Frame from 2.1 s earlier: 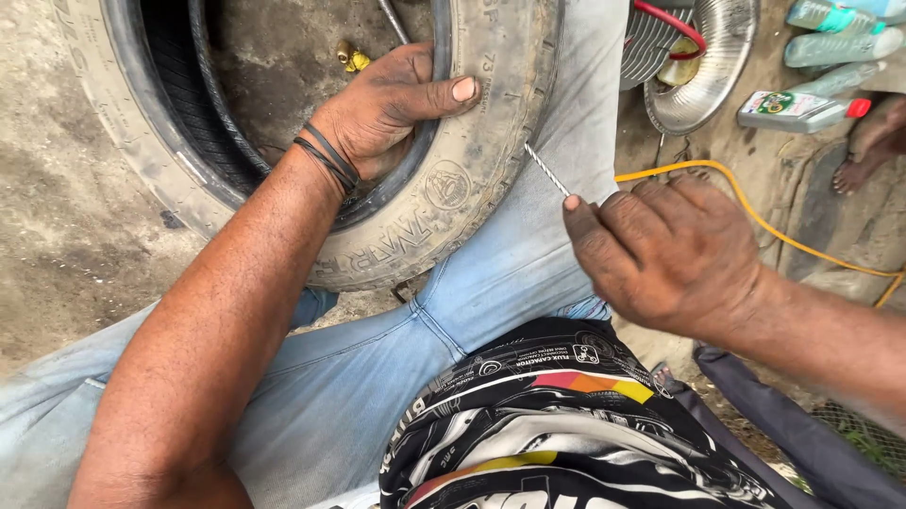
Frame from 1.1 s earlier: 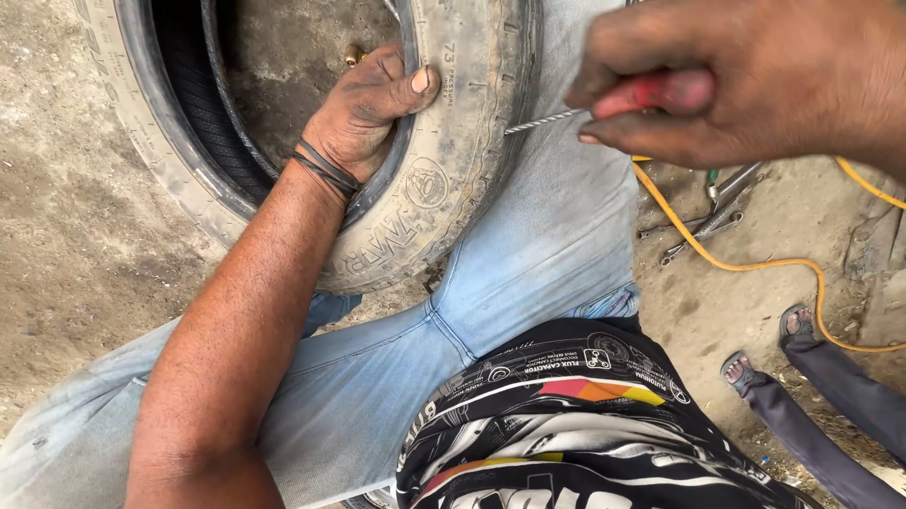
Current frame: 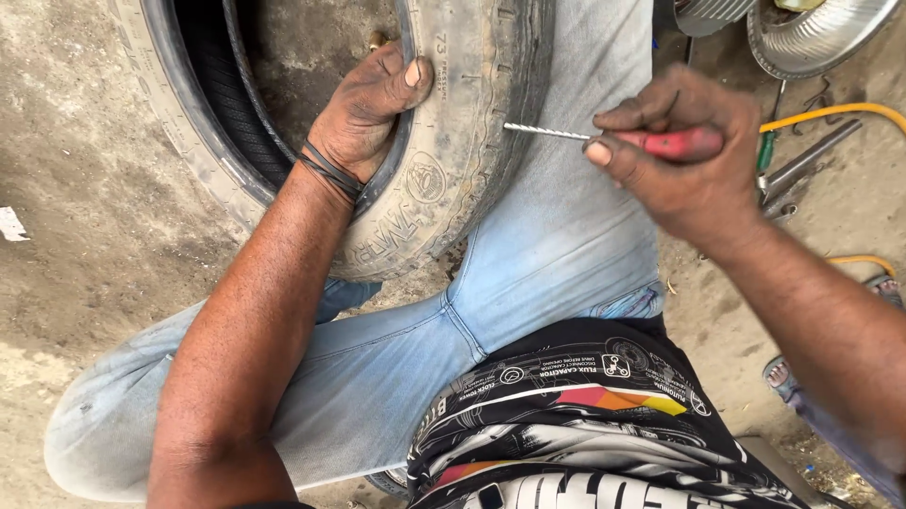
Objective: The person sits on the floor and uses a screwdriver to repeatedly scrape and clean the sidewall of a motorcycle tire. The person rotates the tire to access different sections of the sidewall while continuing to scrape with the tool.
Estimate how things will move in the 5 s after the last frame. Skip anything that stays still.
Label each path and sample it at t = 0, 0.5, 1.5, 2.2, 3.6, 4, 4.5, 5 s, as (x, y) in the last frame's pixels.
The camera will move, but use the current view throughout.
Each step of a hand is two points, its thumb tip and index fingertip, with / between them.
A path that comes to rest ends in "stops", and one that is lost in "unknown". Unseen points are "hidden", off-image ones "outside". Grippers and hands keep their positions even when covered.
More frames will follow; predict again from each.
dusty motorcycle tire: (423, 178) (217, 93) (419, 177) (418, 179) (424, 179) (430, 182) (427, 177) (422, 177)
red-handled screwdriver with twisted shaft: (620, 140) hidden hidden hidden (638, 147) (636, 151) (634, 148) (619, 154)
left hand: (420, 73)/(458, 52) (423, 76)/(457, 68) (434, 81)/(471, 35) (424, 80)/(468, 47) (429, 83)/(470, 47) (434, 85)/(471, 44) (433, 79)/(469, 46) (447, 93)/(476, 62)
right hand: (592, 140)/(620, 126) (477, 199)/(485, 182) (605, 146)/(555, 129) (527, 174)/(512, 153) (618, 165)/(637, 131) (616, 168)/(637, 138) (615, 169)/(638, 141) (592, 173)/(597, 137)

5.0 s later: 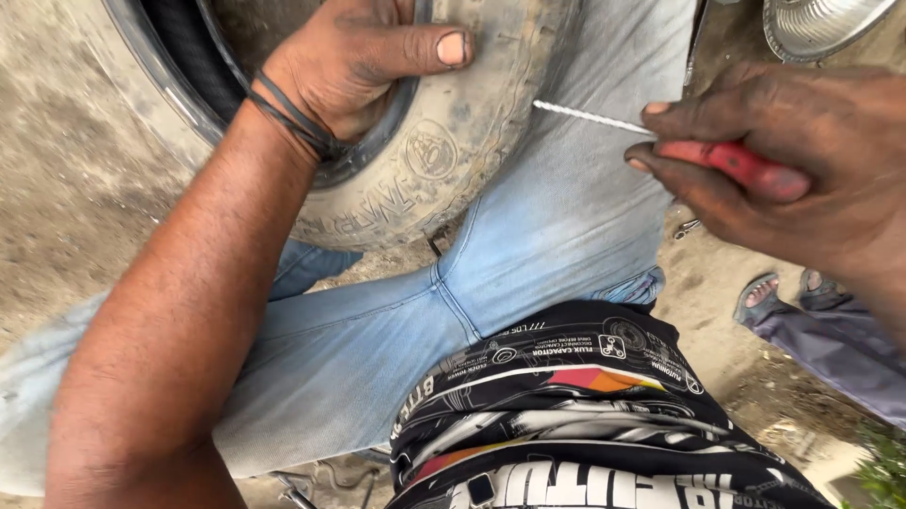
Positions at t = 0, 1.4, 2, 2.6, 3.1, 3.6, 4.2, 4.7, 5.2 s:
dusty motorcycle tire: (429, 150) (453, 144) (441, 114) (446, 111) (443, 101) (430, 124) (442, 131) (462, 111) (468, 139)
red-handled screwdriver with twisted shaft: (671, 146) (688, 79) (738, 40) (611, 120) (648, 119) (657, 87) outside (646, 129) outside
left hand: (471, 50)/(503, 14) (439, 13)/outside outside outside outside outside outside outside (453, 10)/outside
right hand: (633, 164)/(650, 123) (652, 134)/(643, 70) (690, 70)/(745, 30) (607, 111)/(655, 92) (641, 125)/(680, 122) (625, 103)/(667, 81) (675, 35)/outside (630, 122)/(659, 129) outside

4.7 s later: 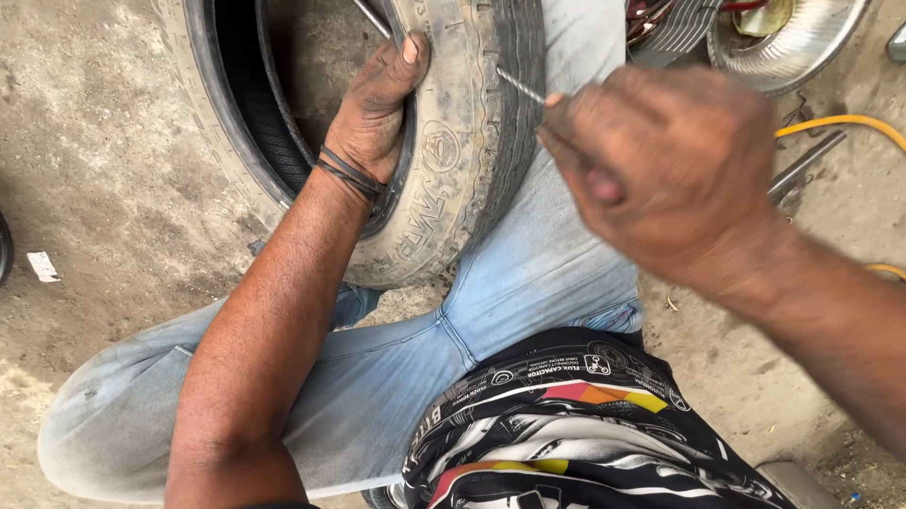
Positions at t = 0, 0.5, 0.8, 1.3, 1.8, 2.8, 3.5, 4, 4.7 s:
dusty motorcycle tire: (440, 146) (446, 164) (440, 157) (445, 127) (441, 124) (450, 127) (452, 112) stops
red-handled screwdriver with twisted shaft: (555, 113) (584, 17) (618, 5) (553, 84) (501, 95) (572, 42) (533, 126) (496, 84) (510, 99)
left hand: (407, 41)/(446, 36) (417, 62)/(460, 38) (407, 53)/(455, 37) (403, 35)/(453, 17) (398, 20)/outside (410, 24)/(466, 8) (410, 13)/outside (405, 12)/outside (414, 4)/outside
right hand: (543, 110)/(563, 111) (587, 24)/(615, 17) (607, 51)/(629, 17) (539, 96)/(554, 72) (520, 134)/(542, 149) (547, 74)/(578, 26) (549, 116)/(551, 127) (507, 162)/(505, 110) (495, 190)/(511, 121)

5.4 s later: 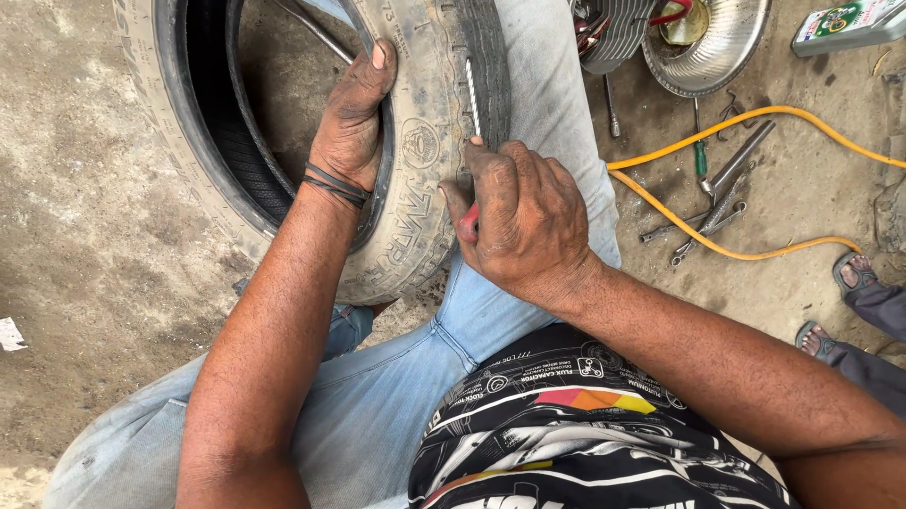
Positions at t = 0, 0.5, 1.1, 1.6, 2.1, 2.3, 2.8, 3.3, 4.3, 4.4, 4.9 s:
dusty motorcycle tire: (419, 143) (424, 148) (436, 158) (435, 143) (432, 134) (434, 149) (438, 135) (435, 157) (393, 147) (408, 164) (404, 160)
red-handled screwdriver with twisted shaft: (476, 133) (486, 156) (591, 25) (537, 41) (466, 77) (497, 6) (521, 20) (540, 31) (504, 57) (525, 89) (514, 101)
left hand: (377, 56)/(417, 45) (382, 59)/(419, 48) (399, 64)/(446, 52) (390, 47)/(440, 14) (388, 38)/(431, 20) (386, 49)/(429, 36) (394, 48)/(437, 40) (396, 68)/(434, 50) (372, 47)/(407, 32) (376, 61)/(414, 43) (392, 85)/(420, 54)
right hand: (452, 193)/(475, 152) (449, 203)/(486, 154) (608, 66)/(589, 29) (628, 41)/(551, 25) (481, 80)/(471, 42) (496, 40)/(481, 10) (520, 100)/(505, 73) (523, 69)/(522, 37) (498, 79)/(511, 54) (505, 92)/(520, 71) (515, 123)/(514, 93)

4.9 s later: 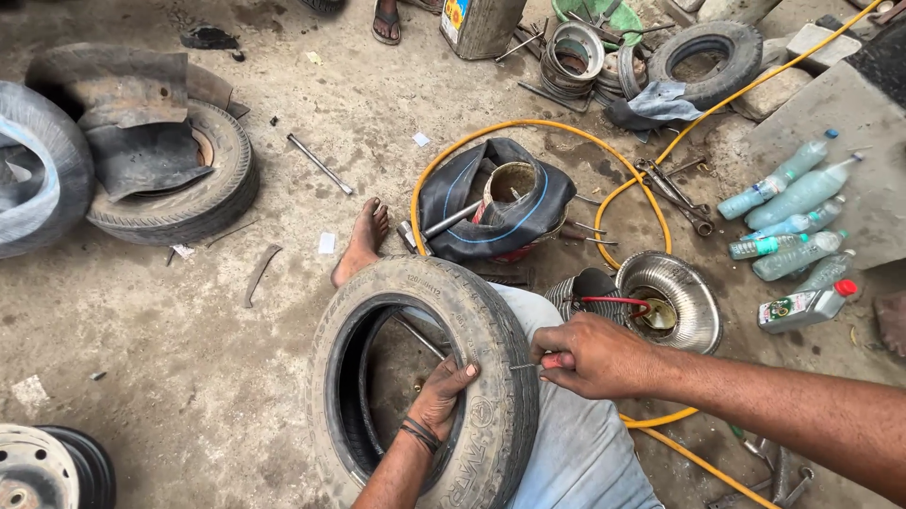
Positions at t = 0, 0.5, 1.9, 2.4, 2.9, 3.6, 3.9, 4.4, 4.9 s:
dusty motorcycle tire: (481, 413) (498, 418) (490, 419) (493, 421) (497, 415) (507, 428) (497, 415) (500, 415) (496, 407)
red-handled screwdriver with twisted shaft: (546, 363) (531, 357) (564, 351) (573, 405) (553, 330) (541, 332) (535, 333) (543, 307) (549, 341)
right hand: (550, 376)/(546, 360) (532, 359)/(538, 351) (566, 370)/(552, 352) (561, 410)/(566, 390) (561, 350)/(547, 333) (491, 373)/(492, 370) (539, 346)/(531, 328) (545, 326)/(542, 317) (549, 361)/(549, 339)

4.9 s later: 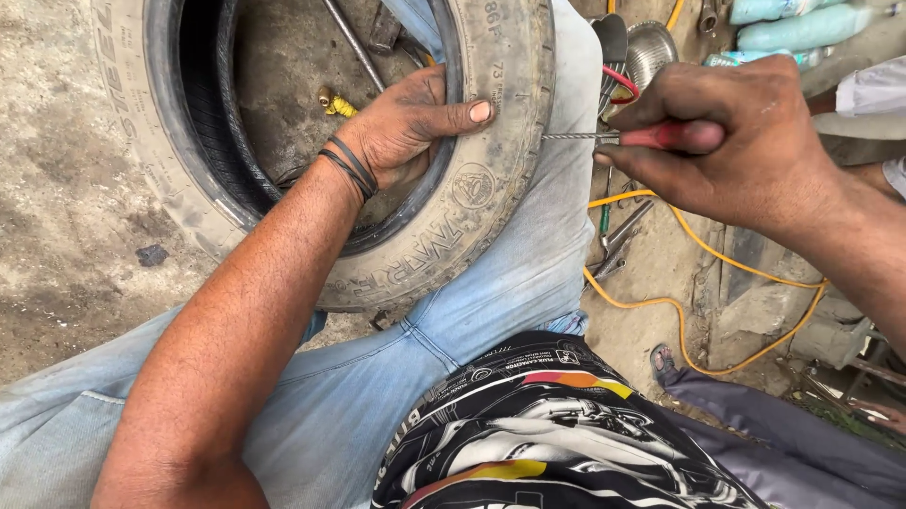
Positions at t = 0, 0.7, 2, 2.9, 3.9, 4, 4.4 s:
dusty motorcycle tire: (474, 184) (466, 183) (472, 199) (466, 184) (465, 122) (459, 146) (461, 161)
red-handled screwdriver with twisted shaft: (631, 136) (554, 173) (642, 146) (611, 88) (612, 139) (612, 144) (612, 161)
left hand: (487, 117)/(505, 84) (480, 112)/(489, 90) (479, 125)/(490, 103) (476, 115)/(493, 96) (461, 78)/(475, 75) (464, 72)/(481, 70) (470, 75)/(486, 73)
right hand: (611, 164)/(634, 133) (549, 214)/(557, 201) (639, 170)/(633, 131) (588, 127)/(590, 92) (500, 189)/(500, 154) (538, 196)/(535, 158) (581, 166)/(595, 144)

